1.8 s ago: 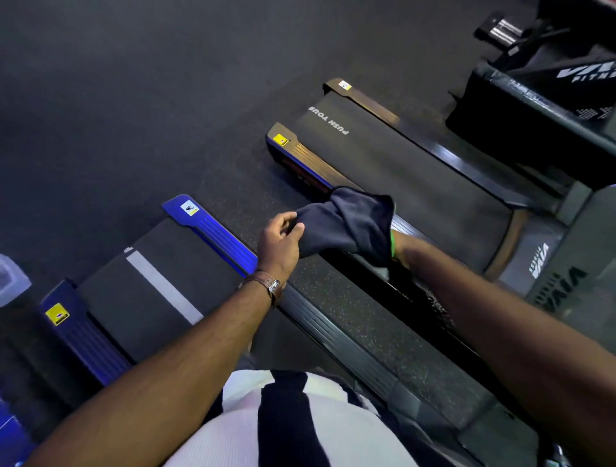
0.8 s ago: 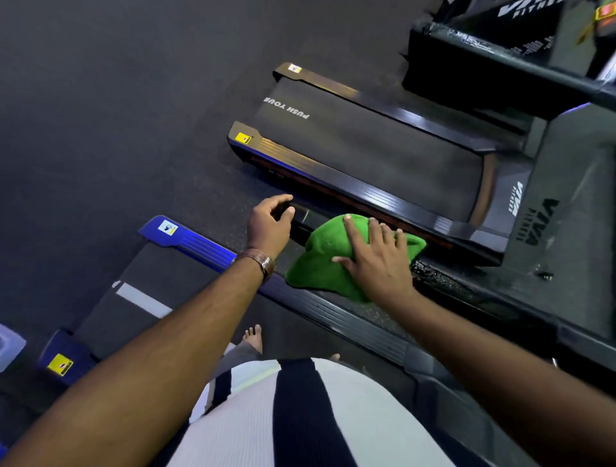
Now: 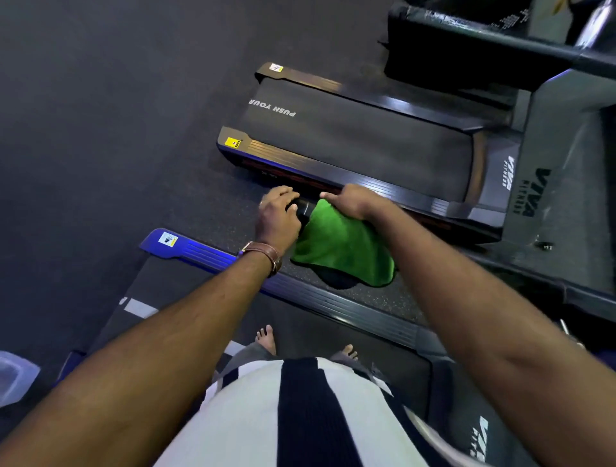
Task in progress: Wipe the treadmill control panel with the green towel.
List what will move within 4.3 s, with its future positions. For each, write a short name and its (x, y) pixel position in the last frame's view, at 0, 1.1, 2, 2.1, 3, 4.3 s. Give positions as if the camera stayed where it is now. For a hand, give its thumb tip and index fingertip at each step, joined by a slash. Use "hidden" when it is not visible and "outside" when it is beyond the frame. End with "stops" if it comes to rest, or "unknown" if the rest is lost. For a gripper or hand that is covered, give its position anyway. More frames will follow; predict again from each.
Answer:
green and gray two-sided towel: (343, 244) hidden (361, 255) (361, 256) (389, 266) (477, 283)
left hand: (298, 207)/(299, 196) (333, 211)/(341, 207) (333, 209)/(339, 206) (334, 210)/(338, 208) (369, 218)/(360, 222) (425, 237)/(416, 240)

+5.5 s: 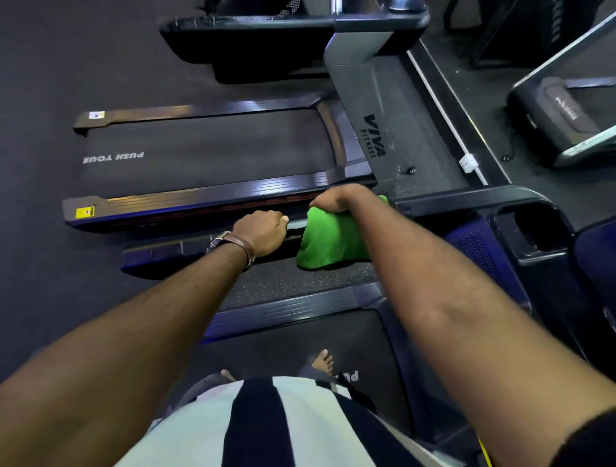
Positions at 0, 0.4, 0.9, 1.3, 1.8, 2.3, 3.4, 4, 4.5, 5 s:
green and gray two-sided towel: (337, 236) (344, 236) (329, 239) (367, 225) (334, 256) (352, 219) (436, 219) (416, 230) (421, 229) (442, 221)
left hand: (285, 216)/(278, 228) (290, 214)/(284, 226) (290, 213)/(287, 219) (319, 211)/(308, 225) (331, 215)/(321, 224) (333, 215)/(325, 221) (407, 203)/(391, 204) (403, 191)/(390, 201) (408, 190)/(394, 202) (421, 194)/(402, 206)
right hand: (311, 206)/(320, 211) (316, 205)/(330, 212) (294, 207)/(304, 216) (364, 211)/(375, 201) (383, 239)/(367, 227) (343, 209)/(357, 200) (454, 187)/(460, 192) (405, 185)/(408, 192) (415, 188)/(423, 197) (456, 198)/(469, 188)

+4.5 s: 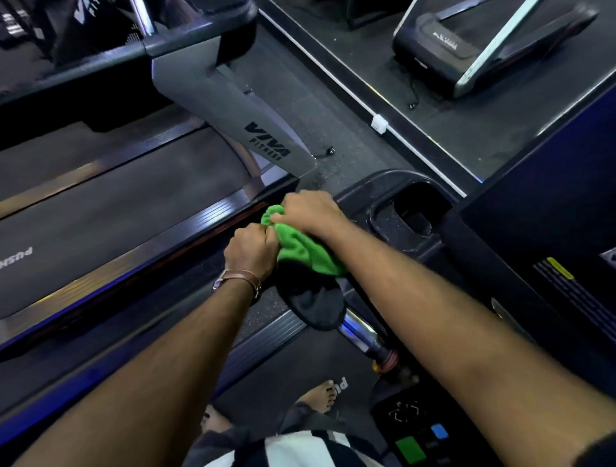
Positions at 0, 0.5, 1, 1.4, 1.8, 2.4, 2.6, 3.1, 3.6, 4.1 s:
green and gray two-sided towel: (305, 260) (325, 240) (348, 229) (361, 233) (366, 250) (369, 255) (371, 242) (373, 245) (378, 245) (368, 255)
left hand: (271, 227)/(266, 241) (287, 225)/(278, 242) (323, 213)/(305, 222) (334, 215)/(317, 216) (336, 209)/(318, 215) stops
right hand: (278, 221)/(296, 222) (327, 214)/(340, 194) (359, 200)/(382, 185) (376, 209)/(404, 204) (376, 238)/(396, 236) (376, 191)/(427, 221) (379, 170)/(408, 207) (371, 177)/(405, 208) (382, 182)/(446, 208) (376, 192)/(424, 217)

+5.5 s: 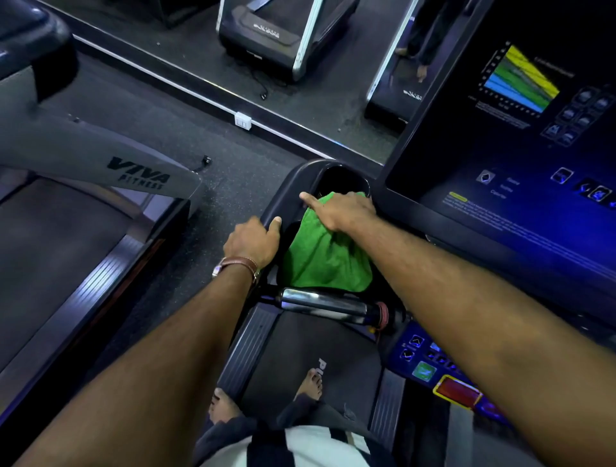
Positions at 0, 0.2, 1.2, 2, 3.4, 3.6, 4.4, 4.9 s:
green and gray two-sided towel: (325, 246) (329, 232) (311, 272) (245, 237) outside outside hidden hidden
left hand: (277, 218)/(259, 230) (276, 219)/(258, 231) (267, 232)/(259, 232) (247, 267)/(239, 268) outside outside unknown
right hand: (303, 193)/(339, 209) (307, 190)/(355, 176) (323, 272)/(301, 259) (256, 253)/(245, 244) outside outside unknown

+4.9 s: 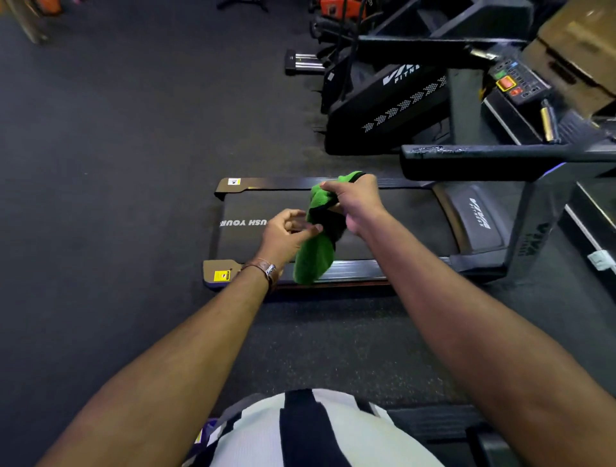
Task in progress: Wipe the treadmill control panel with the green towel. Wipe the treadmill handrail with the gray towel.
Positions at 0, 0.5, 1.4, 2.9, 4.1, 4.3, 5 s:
green and gray two-sided towel: (323, 226) (322, 166) (408, 45) (429, 151) (419, 154) (417, 154) (433, 148)
left hand: (319, 227)/(309, 216) (306, 150)/(304, 155) (383, 64)/(386, 61) (464, 139)/(470, 147) (469, 143)/(472, 147) (468, 142)/(472, 148) (477, 144)/(478, 151)
right hand: (314, 187)/(328, 184) (353, 127)/(354, 116) (410, 56)/(419, 33) (460, 150)/(439, 162) unknown

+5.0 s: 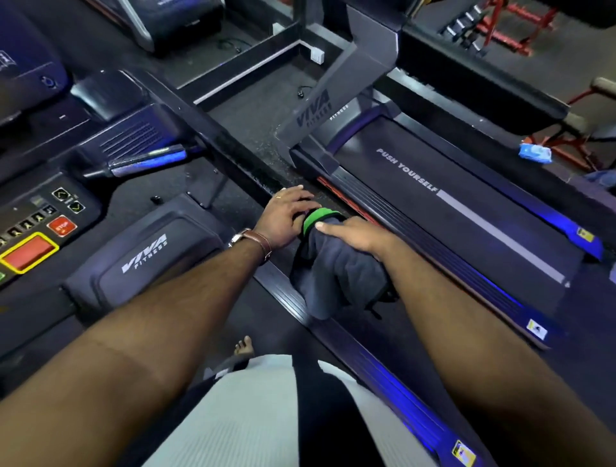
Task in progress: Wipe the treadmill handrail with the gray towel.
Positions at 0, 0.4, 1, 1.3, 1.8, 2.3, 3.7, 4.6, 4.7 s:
green and gray two-sided towel: (337, 266) (343, 263) (353, 260) (353, 257) (317, 248) (307, 231) (289, 225) (307, 222) (310, 222)
left hand: (300, 215)/(316, 207) (305, 211)/(314, 204) (306, 209)/(314, 201) (308, 210)/(312, 201) (276, 190)/(280, 177) (267, 175)/(274, 168) (258, 173)/(267, 163) (238, 147)/(242, 146) (238, 149)/(242, 147)

